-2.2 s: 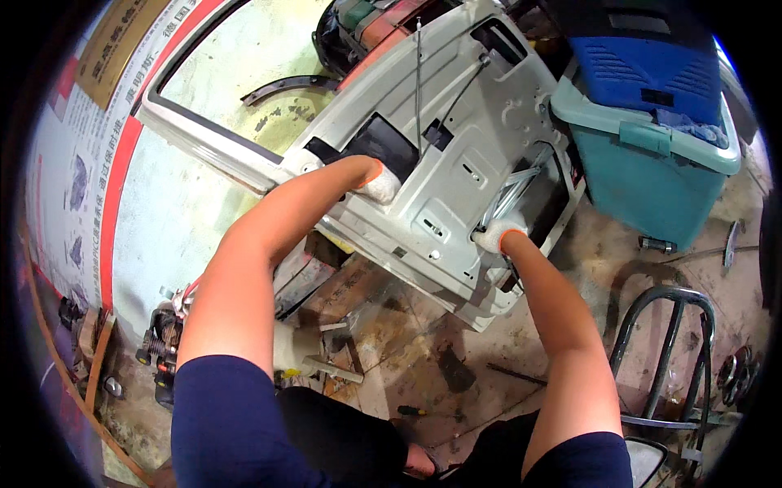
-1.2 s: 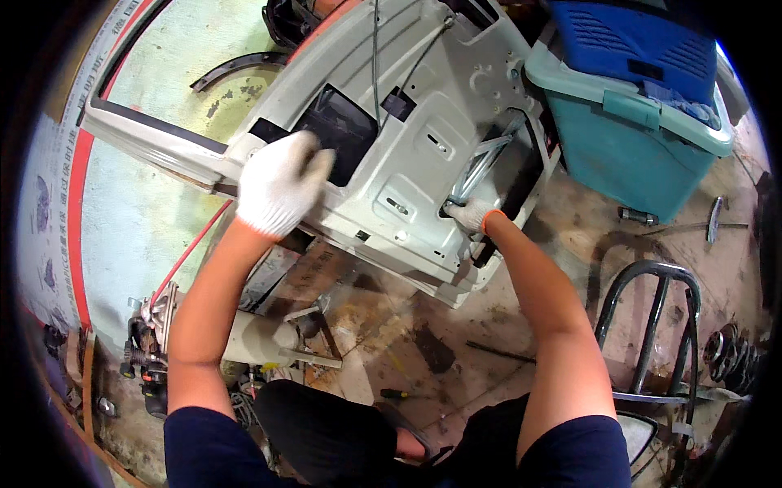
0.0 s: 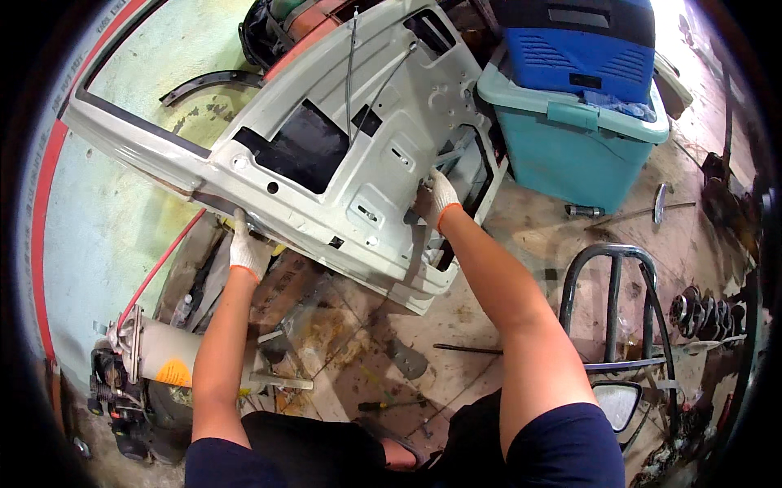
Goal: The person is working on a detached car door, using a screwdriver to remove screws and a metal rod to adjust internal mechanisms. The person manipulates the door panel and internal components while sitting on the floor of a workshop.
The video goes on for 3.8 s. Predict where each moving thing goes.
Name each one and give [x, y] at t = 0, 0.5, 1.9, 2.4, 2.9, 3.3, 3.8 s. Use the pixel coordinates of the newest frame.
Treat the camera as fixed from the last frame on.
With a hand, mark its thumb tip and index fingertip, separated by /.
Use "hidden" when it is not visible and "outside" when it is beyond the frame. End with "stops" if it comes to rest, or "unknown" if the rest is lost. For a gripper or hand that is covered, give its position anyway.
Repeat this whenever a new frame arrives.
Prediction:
white car door: [359, 159] [369, 159] [333, 187] [322, 195] stops
left hand: [233, 211]/[252, 207] [239, 221]/[259, 215] [210, 229]/[227, 219] [209, 228]/[224, 218] [161, 258]/[165, 263] [382, 379]/[386, 366] [413, 378]/[418, 374]
right hand: [429, 166]/[406, 176] [406, 176]/[385, 186] [345, 240]/[359, 236] [356, 212]/[358, 227] [463, 324]/[477, 314] [471, 351]/[478, 343] [500, 356]/[505, 351]

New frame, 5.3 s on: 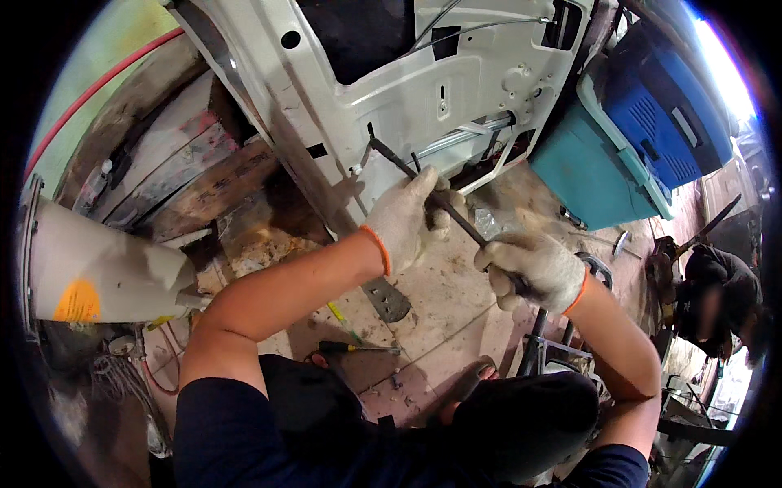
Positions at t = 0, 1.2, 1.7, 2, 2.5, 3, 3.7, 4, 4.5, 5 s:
metal T-handle socket wrench: [462, 222] [437, 238] [436, 239] [432, 242] [431, 235] [432, 240] [426, 328] [420, 335] [401, 342] [471, 285]
left hand: [432, 168]/[448, 186] [426, 172]/[438, 194] [413, 152]/[435, 185] [403, 148]/[429, 180] [398, 141]/[429, 173] [412, 155]/[431, 185] [434, 320]/[421, 309] [432, 290]/[426, 306] [402, 274]/[408, 291] [451, 186]/[459, 216]
right hand: [494, 249]/[488, 271] [449, 264]/[432, 269] [438, 270]/[423, 272] [434, 265]/[427, 276] [429, 256]/[431, 261] [434, 279]/[438, 267] [391, 137]/[400, 146] [377, 136]/[383, 143] [414, 259]/[417, 255] [555, 256]/[498, 297]

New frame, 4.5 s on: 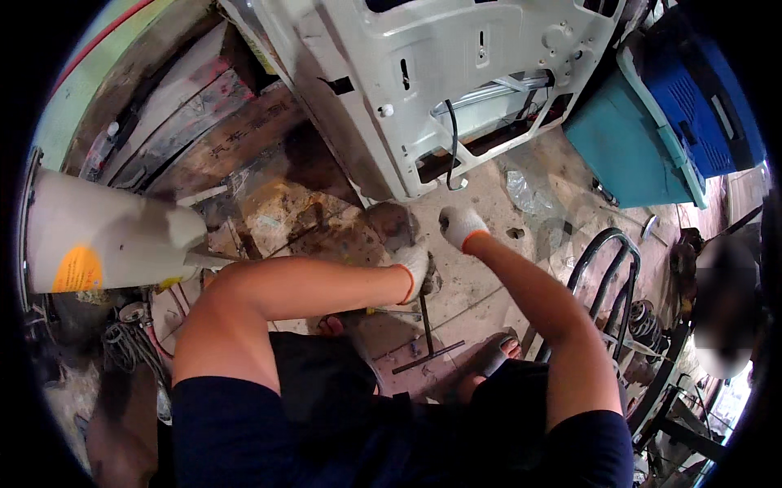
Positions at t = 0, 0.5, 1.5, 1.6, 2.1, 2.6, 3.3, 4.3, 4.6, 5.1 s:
metal T-handle socket wrench: [424, 307] [507, 248] [559, 115] [559, 112] [567, 118] [570, 122] [565, 116] [565, 120] [570, 121] [562, 119]
left hand: [428, 234]/[433, 253] [490, 138]/[499, 170] [512, 64]/[536, 82] [516, 65]/[541, 83] [569, 98]/[580, 110] [575, 92]/[583, 116] [563, 82]/[581, 106] [556, 79]/[571, 103] [557, 82]/[571, 106] [548, 78]/[565, 101]
right hand: [441, 219]/[444, 215] [598, 226]/[533, 265] [609, 156]/[605, 159] [608, 153]/[599, 154] [653, 190]/[649, 198] [639, 214]/[648, 201] [661, 188]/[625, 237] [675, 213]/[652, 237] [632, 197]/[617, 225] [642, 184]/[610, 217]

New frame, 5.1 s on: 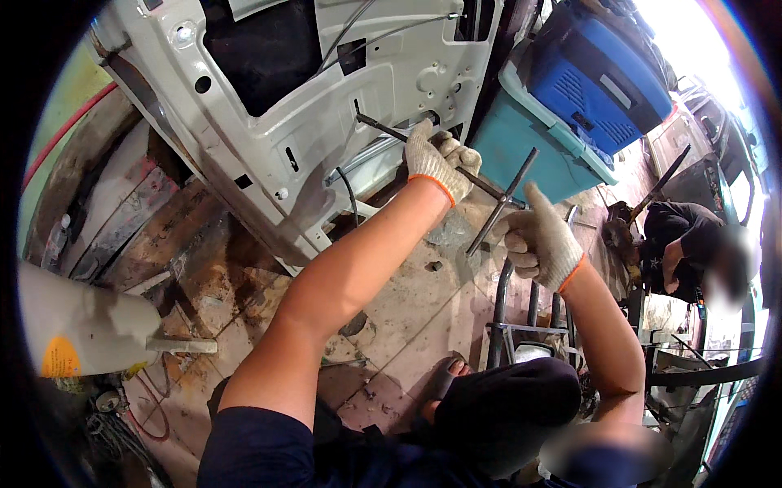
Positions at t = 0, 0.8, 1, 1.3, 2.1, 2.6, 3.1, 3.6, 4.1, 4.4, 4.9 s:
metal T-handle socket wrench: [440, 156] [438, 153] [436, 159] [422, 173] [396, 290] [442, 250] [520, 137] [519, 151] [423, 320] [434, 322] [434, 322]
green and yellow screwdriver: [332, 364] [332, 364] [332, 364] [332, 364] [332, 364] [332, 364] [332, 364] [332, 364] [397, 307] [440, 267] [477, 149]
left hand: [422, 122]/[439, 139] [422, 121]/[436, 136] [426, 125]/[436, 143] [394, 126]/[405, 135] [332, 290]/[335, 284] [338, 299]/[329, 294] [282, 112]/[296, 70] [321, 120]/[321, 83] [319, 381]/[319, 375] [418, 271]/[408, 264] [441, 115]/[444, 119]
right hand: [522, 192]/[501, 230] [499, 212]/[503, 208] [481, 221]/[493, 208] [454, 226]/[456, 233] [446, 285]/[451, 300] [464, 248]/[471, 239] [546, 137]/[552, 151] [532, 135]/[535, 146] [456, 288]/[461, 292] [448, 248]/[433, 264] [471, 157]/[472, 150]

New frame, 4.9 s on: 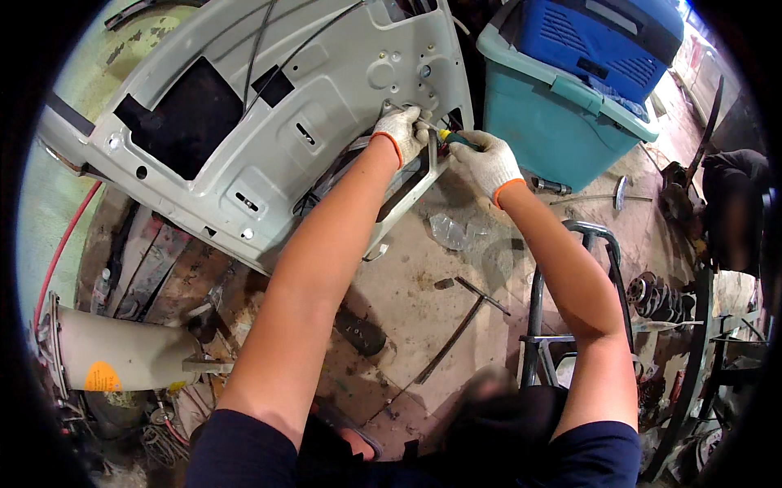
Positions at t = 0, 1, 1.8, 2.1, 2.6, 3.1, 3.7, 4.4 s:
green and yellow screwdriver: [444, 135] [440, 136] [446, 149] [441, 134] [437, 130] [438, 131] [442, 124] [422, 181]
left hand: [417, 106]/[422, 109] [415, 109]/[418, 114] [233, 166]/[211, 153] [235, 162]/[213, 157] [236, 165]/[213, 152] [233, 167]/[209, 160] [230, 164]/[206, 148] [226, 170]/[202, 151]
right hand: [454, 145]/[459, 137] [453, 155]/[454, 133] [459, 170]/[457, 145] [450, 142]/[455, 133] [444, 137]/[445, 144] [451, 122]/[450, 138] [451, 113]/[453, 124] [435, 192]/[426, 186]

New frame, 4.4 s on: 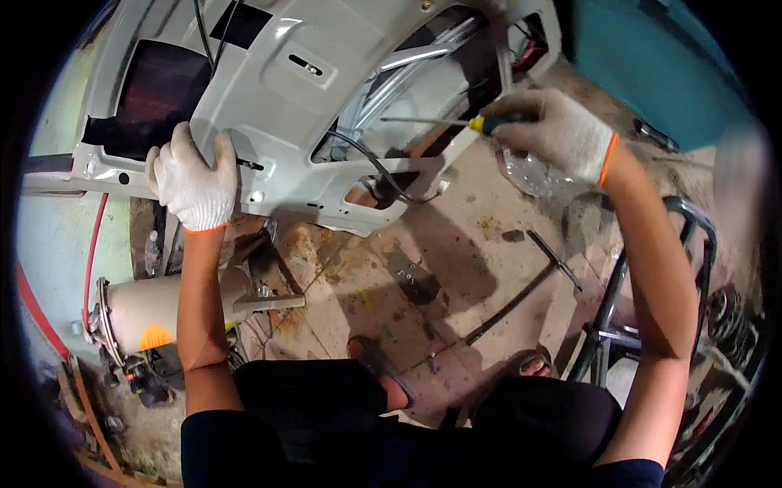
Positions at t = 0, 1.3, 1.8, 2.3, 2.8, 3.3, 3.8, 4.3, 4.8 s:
white car door: [244, 76] [254, 109] [257, 90] [265, 77] stops
green and yellow screwdriver: [477, 123] [444, 129] [481, 156] [549, 222] [523, 202] [520, 153] [526, 147] [462, 127] [520, 232]
left hand: [220, 134]/[186, 124] [224, 137]/[186, 128] [229, 132]/[188, 126] [238, 129]/[195, 136] [248, 123]/[201, 139] [247, 124]/[200, 137] [250, 122]/[204, 125] [232, 114]/[202, 122] [234, 116]/[200, 124]
right hand: [502, 135]/[490, 122] [465, 132]/[455, 117] [501, 169]/[499, 152] [558, 239]/[563, 220] [532, 210]/[538, 198] [534, 159]/[529, 168] [536, 154]/[531, 164] [489, 135]/[477, 141] [530, 245]/[532, 236]

